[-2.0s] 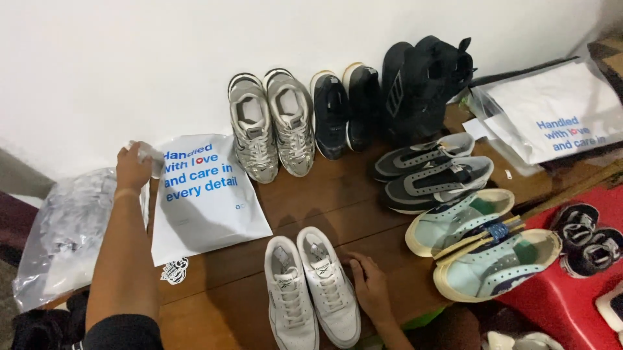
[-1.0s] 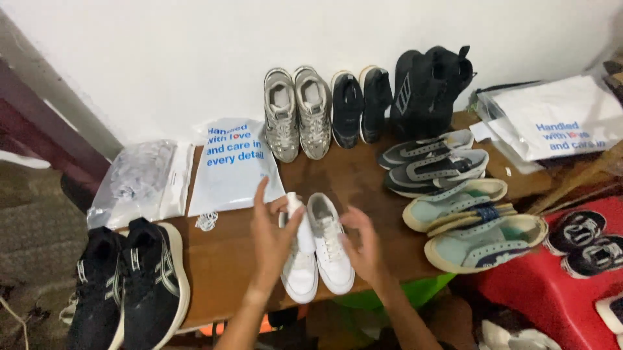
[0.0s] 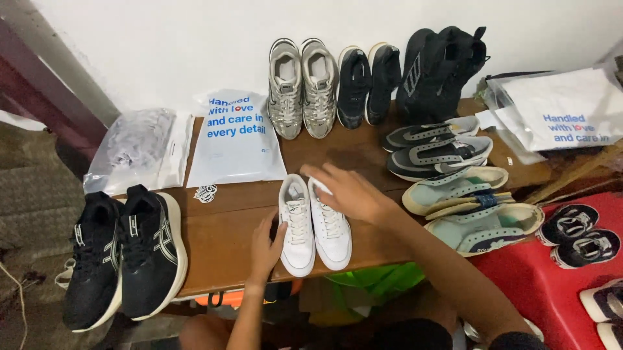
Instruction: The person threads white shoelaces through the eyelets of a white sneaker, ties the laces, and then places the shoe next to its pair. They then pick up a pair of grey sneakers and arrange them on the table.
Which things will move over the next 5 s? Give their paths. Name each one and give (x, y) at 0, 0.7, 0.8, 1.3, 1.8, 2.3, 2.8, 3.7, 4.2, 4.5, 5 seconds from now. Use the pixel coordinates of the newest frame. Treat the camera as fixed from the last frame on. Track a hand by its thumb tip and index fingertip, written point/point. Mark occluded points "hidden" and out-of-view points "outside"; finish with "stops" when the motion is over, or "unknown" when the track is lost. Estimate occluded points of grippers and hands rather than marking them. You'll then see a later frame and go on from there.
small white spray bottle: (320, 188) (337, 187) (314, 188) (187, 146) (184, 107) (188, 107) (190, 110) (194, 106) stops
left hand: (285, 220)/(280, 208) (294, 217)/(281, 197) (323, 217)/(307, 187) (206, 154)/(188, 149) (196, 118)/(187, 123) (198, 120)/(193, 119) (183, 122)/(176, 111) (304, 208)/(272, 189) (298, 215)/(272, 195) stops
right hand: (318, 191)/(300, 168) (325, 197)/(325, 154) (305, 195)/(309, 152) (357, 189)/(366, 175) (352, 192)/(357, 182) (352, 192)/(358, 184) (351, 193)/(356, 184) (333, 212)/(337, 197) (329, 217)/(337, 201) stops

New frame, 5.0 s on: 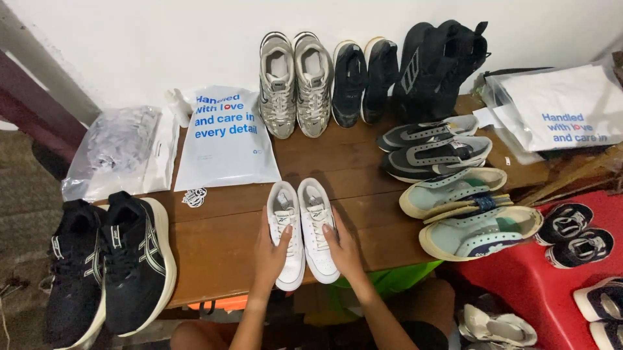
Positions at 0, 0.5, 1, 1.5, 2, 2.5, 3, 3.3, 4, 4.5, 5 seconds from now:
grey laceless Nike sneaker: (426, 133) (426, 133) (426, 133) (426, 133) (426, 133) (426, 133) (426, 133) (426, 133) (423, 136) (424, 131) (429, 117)
left hand: (289, 223)/(264, 206) (289, 224)/(265, 207) (288, 224)/(264, 207) (288, 223)/(264, 207) (288, 223)/(264, 206) (281, 207)/(262, 197) (305, 197)/(295, 204) (299, 198)/(297, 205) (306, 197)/(300, 205) (301, 196)/(300, 205) (298, 196)/(298, 203)
right hand: (325, 225)/(333, 207) (324, 224)/(332, 207) (324, 225)/(332, 208) (324, 225)/(333, 208) (324, 225)/(333, 208) (325, 224)/(333, 207) (326, 224)/(333, 206) (355, 194)/(360, 182) (447, 120)/(454, 135) (452, 123)/(466, 135) (463, 109)/(466, 115)

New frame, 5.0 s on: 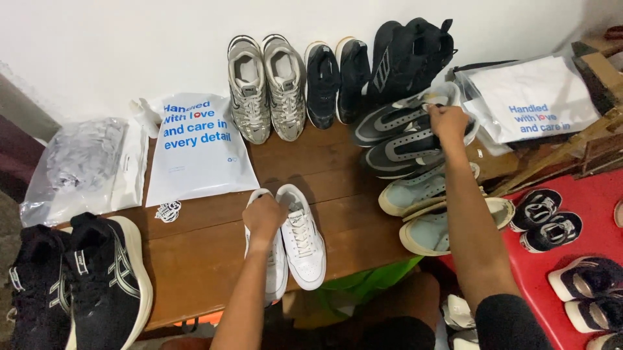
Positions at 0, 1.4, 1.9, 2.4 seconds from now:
pair of white sneakers: (286, 241) (230, 261) stops
grey laceless Nike sneaker: (401, 116) (300, 239) stops
grey laceless Nike sneaker: (414, 149) (338, 228) stops
left hand: (275, 205)/(275, 212) (230, 223)/(222, 232) (227, 229)/(222, 235) (231, 227)/(223, 233)
right hand: (433, 107)/(437, 112) (299, 202)/(318, 203) (321, 171)/(314, 167) (328, 188)/(310, 187)

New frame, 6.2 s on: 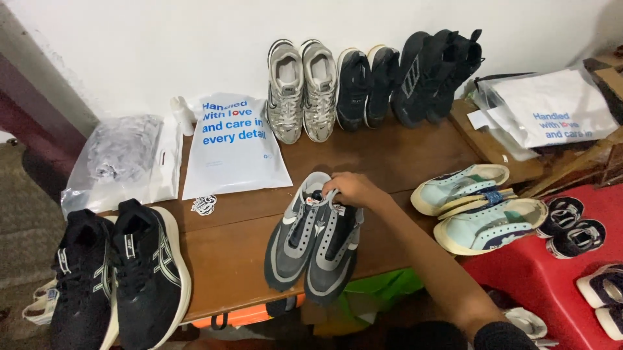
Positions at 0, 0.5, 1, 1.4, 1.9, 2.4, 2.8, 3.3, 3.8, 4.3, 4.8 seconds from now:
pair of mint green sneakers: (477, 207) (477, 207) (477, 207) (477, 207) (477, 207) (475, 207) (450, 177) (447, 161) stops
pair of beige sneakers: (528, 326) (528, 326) (528, 326) (528, 326) (528, 326) (528, 326) (528, 326) (528, 326) (515, 343) (510, 341) (534, 343)
right hand: (331, 200)/(319, 196) (339, 202)/(318, 190) (347, 195)/(343, 180) (359, 182)/(352, 183) (472, 219)/(491, 208) (503, 219)/(528, 222) (469, 188)/(499, 200) (468, 181)/(493, 192) (536, 334)/(559, 345) (516, 331)/(523, 339) (534, 333)/(550, 342)

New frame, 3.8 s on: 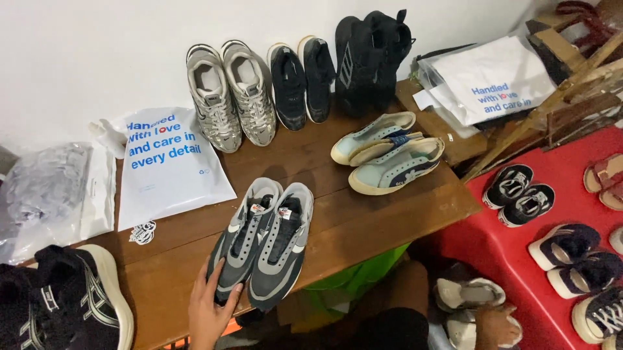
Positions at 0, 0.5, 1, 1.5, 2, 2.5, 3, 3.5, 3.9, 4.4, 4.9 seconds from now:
pair of beige sneakers: (475, 313) (474, 310) (494, 309) (464, 221) (436, 207) (427, 205) (425, 207) (426, 208) (424, 207) (423, 213) (423, 213)
left hand: (238, 286)/(224, 260) (236, 289)/(222, 263) (238, 289)/(224, 262) (238, 289)/(224, 262) (240, 288)/(225, 261) (240, 287)/(225, 261) (240, 289)/(226, 263) (240, 289)/(226, 263) (239, 291)/(225, 263) (245, 289)/(217, 255) (231, 291)/(206, 263)
right hand: (493, 301)/(515, 309) (480, 299)/(487, 305) (494, 300)/(509, 305) (459, 203)/(470, 204) (437, 191)/(444, 193) (428, 187)/(434, 188) (430, 183)/(435, 184) (429, 186)/(436, 189) (435, 179)/(440, 175) (432, 182)/(445, 167) (301, 204)/(307, 186)

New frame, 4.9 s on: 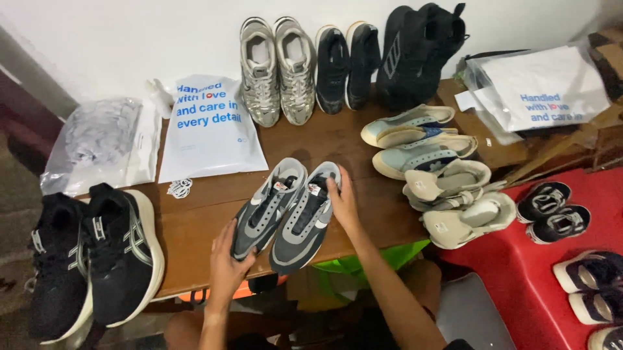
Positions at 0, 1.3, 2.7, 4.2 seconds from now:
grey laceless Nike sneaker: (268, 208) (286, 208) (290, 203) (282, 196)
grey laceless Nike sneaker: (307, 217) (325, 200) (328, 199) (318, 214)
left hand: (254, 250)/(235, 220) (310, 256)/(271, 220) (291, 188)/(288, 171) (290, 221)/(266, 183)
right hand: (330, 181)/(337, 166) (331, 167)/(342, 150) (336, 183)/(346, 160) (325, 212)/(345, 205)

